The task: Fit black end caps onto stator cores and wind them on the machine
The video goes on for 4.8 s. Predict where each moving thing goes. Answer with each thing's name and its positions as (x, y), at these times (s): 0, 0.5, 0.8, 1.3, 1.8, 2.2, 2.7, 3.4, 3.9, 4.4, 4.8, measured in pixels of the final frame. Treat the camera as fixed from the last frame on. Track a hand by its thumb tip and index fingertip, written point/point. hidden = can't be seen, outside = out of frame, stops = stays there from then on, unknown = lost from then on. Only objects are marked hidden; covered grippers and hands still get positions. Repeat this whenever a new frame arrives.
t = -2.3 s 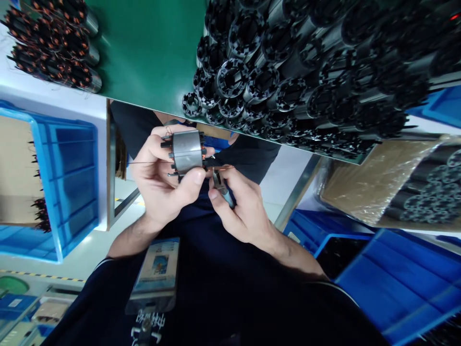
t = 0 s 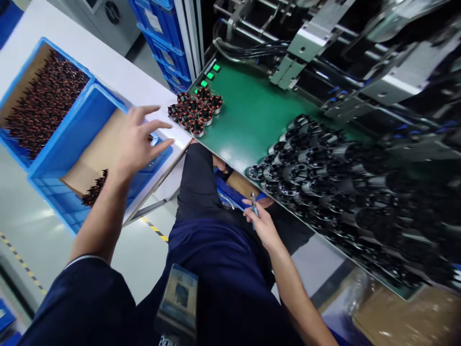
blue-handled wire cutters: (254, 205) (264, 224) (278, 221) (377, 279) (360, 244) (365, 243) (277, 240) (270, 228) (263, 230) (251, 231) (242, 240)
copper-wound stator: (215, 103) (225, 97) (273, 166) (289, 225) (282, 209) (292, 208) (287, 204) (263, 200) (108, 146) (100, 165) hidden
left hand: (168, 150)/(157, 133) (235, 108)/(220, 101) (280, 202)/(252, 170) (295, 257)/(280, 231) (281, 244)/(257, 214) (285, 208)/(278, 207) (285, 215)/(272, 207) (268, 207)/(253, 203) (118, 139)/(107, 147) (117, 161)/(112, 164) (198, 146)/(192, 129)
right hand: (243, 207)/(241, 202) (254, 222)/(248, 214) (268, 222)/(260, 209) (298, 242)/(289, 226) (318, 255)/(311, 261) (322, 245)/(313, 250) (264, 237)/(259, 228) (259, 226)/(247, 225) (251, 231)/(246, 225) (240, 231)/(237, 226) (233, 239)/(229, 234)

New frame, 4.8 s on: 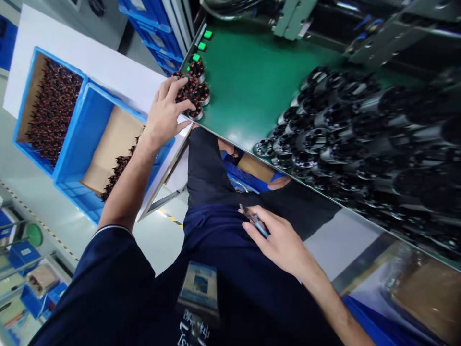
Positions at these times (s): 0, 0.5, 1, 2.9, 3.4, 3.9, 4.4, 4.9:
blue-handled wire cutters: (254, 220) (304, 212) (387, 207) (286, 210) (284, 215) (275, 214) (263, 224) (384, 230)
copper-wound stator: (194, 111) (242, 140) (271, 188) (268, 177) (114, 131) (114, 154) hidden hidden
copper-wound stator: (202, 94) (202, 94) (202, 94) (202, 94) (202, 94) (202, 94) (202, 94) (288, 186)
left hand: (198, 129)/(189, 112) (258, 160)/(241, 151) (294, 235)/(276, 199) (284, 195)/(282, 182) (125, 122)/(118, 139) (132, 140)/(124, 154) (203, 114)/(200, 93) (313, 220)/(282, 200)
right hand: (244, 220)/(240, 215) (277, 206)/(264, 200) (303, 202)/(287, 195) (272, 211)/(266, 206) (268, 215)/(262, 208) (259, 216)/(255, 209) (251, 226)/(243, 218) (317, 213)/(303, 198)

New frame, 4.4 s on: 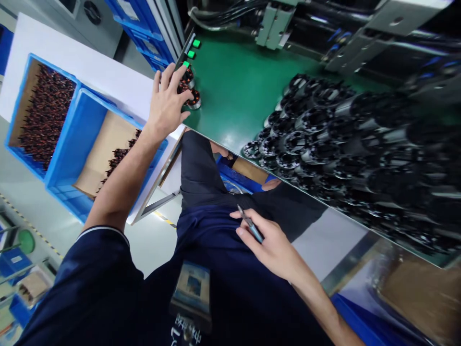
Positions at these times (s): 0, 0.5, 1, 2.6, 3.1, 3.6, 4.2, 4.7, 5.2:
blue-handled wire cutters: (250, 224) (351, 226) (355, 219) (273, 214) (268, 211) (280, 208) (257, 211) (250, 214) (258, 216)
copper-wound stator: (193, 99) (269, 187) (265, 202) (260, 184) (259, 183) (166, 160) (114, 146) hidden hidden
copper-wound stator: (187, 77) (187, 77) (187, 77) (187, 77) (187, 77) (187, 77) (187, 77) (187, 79) (209, 109)
left hand: (194, 118)/(190, 99) (287, 218)/(261, 199) (283, 224)/(272, 212) (269, 200)/(262, 193) (271, 198)/(264, 190) unknown
right hand: (238, 226)/(231, 219) (293, 212)/(282, 198) (288, 207)/(283, 207) (260, 215)/(256, 213) (255, 213)/(253, 215) (265, 209)/(261, 207) (245, 211)/(244, 211) (239, 214)/(236, 212) (246, 213)/(238, 208)

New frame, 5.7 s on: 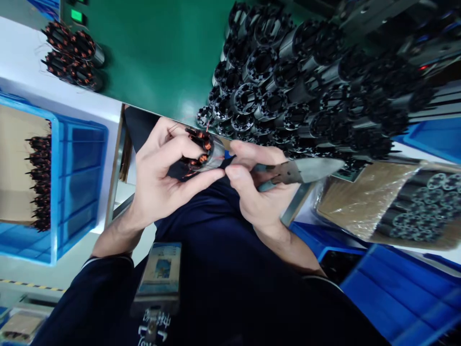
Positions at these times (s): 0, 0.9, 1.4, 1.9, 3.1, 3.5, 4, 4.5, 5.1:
blue-handled wire cutters: (288, 173) (284, 155) (289, 159) (224, 179) (237, 167) (233, 169) (210, 177) (225, 175) (273, 155)
copper-wound stator: (205, 152) (205, 151) (206, 151) (203, 149) outside (19, 137) hidden hidden hidden
copper-wound stator: (85, 76) (85, 76) (85, 76) (85, 76) (85, 76) (85, 76) (85, 76) (124, 112) (201, 160)
right hand: (228, 166)/(221, 152) (252, 193)/(256, 188) (248, 181)/(241, 177) (210, 183)/(210, 185) (224, 172)/(224, 172) (217, 176)/(221, 173) (198, 183)/(200, 179) (207, 176)/(199, 177) (217, 165)/(217, 165)

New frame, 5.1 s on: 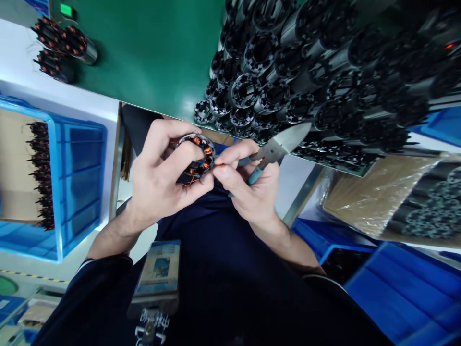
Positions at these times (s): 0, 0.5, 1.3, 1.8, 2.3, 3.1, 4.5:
blue-handled wire cutters: (272, 152) (276, 157) (294, 163) (226, 185) (221, 181) (223, 181) (227, 185)
copper-wound stator: (196, 159) (193, 147) (209, 150) (194, 150) (198, 155) hidden hidden
copper-wound stator: (80, 44) (80, 44) (80, 44) (80, 44) (80, 44) (80, 44) (128, 91)
left hand: (225, 172)/(194, 164) (209, 171)/(192, 169) (209, 157)/(211, 162) (208, 166)/(197, 161) (213, 168)/(196, 167) unknown
right hand: (210, 164)/(212, 164) (244, 189)/(252, 193) (244, 182)/(244, 184) (213, 191)/(211, 192) (207, 188)/(209, 192) (212, 187)/(209, 185) (212, 189)/(206, 188)

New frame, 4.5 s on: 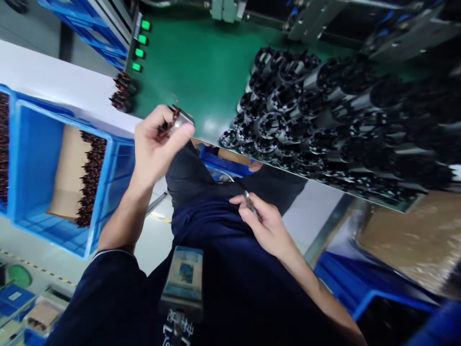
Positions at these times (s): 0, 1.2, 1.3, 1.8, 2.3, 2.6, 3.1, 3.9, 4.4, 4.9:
blue-handled wire cutters: (251, 205) (315, 186) (311, 187) (247, 204) (247, 199) (248, 192) (258, 193) (229, 206) (239, 209) (323, 204)
copper-wound stator: (179, 123) (248, 182) (252, 184) (254, 174) (251, 178) (224, 169) (48, 149) hidden hidden hidden
copper-wound stator: (122, 101) (122, 101) (122, 101) (122, 101) (122, 101) (122, 101) (122, 101) (122, 101) (137, 123) (237, 189)
left hand: (192, 124)/(174, 134) (246, 209)/(236, 197) (235, 195)/(246, 195) (241, 186)/(240, 170) (246, 191)/(245, 174) (224, 174)/(223, 166) (65, 143)/(61, 153) (114, 123)/(109, 110) (149, 135)/(141, 138) (269, 213)/(242, 193)
right hand: (236, 207)/(229, 205) (286, 217)/(289, 220) (272, 211)/(278, 215) (237, 207)/(233, 207) (234, 206)/(229, 203) (235, 196)/(228, 195) (244, 198)/(242, 195) (216, 208)/(217, 208) (226, 208)/(221, 208) (256, 205)/(248, 192)

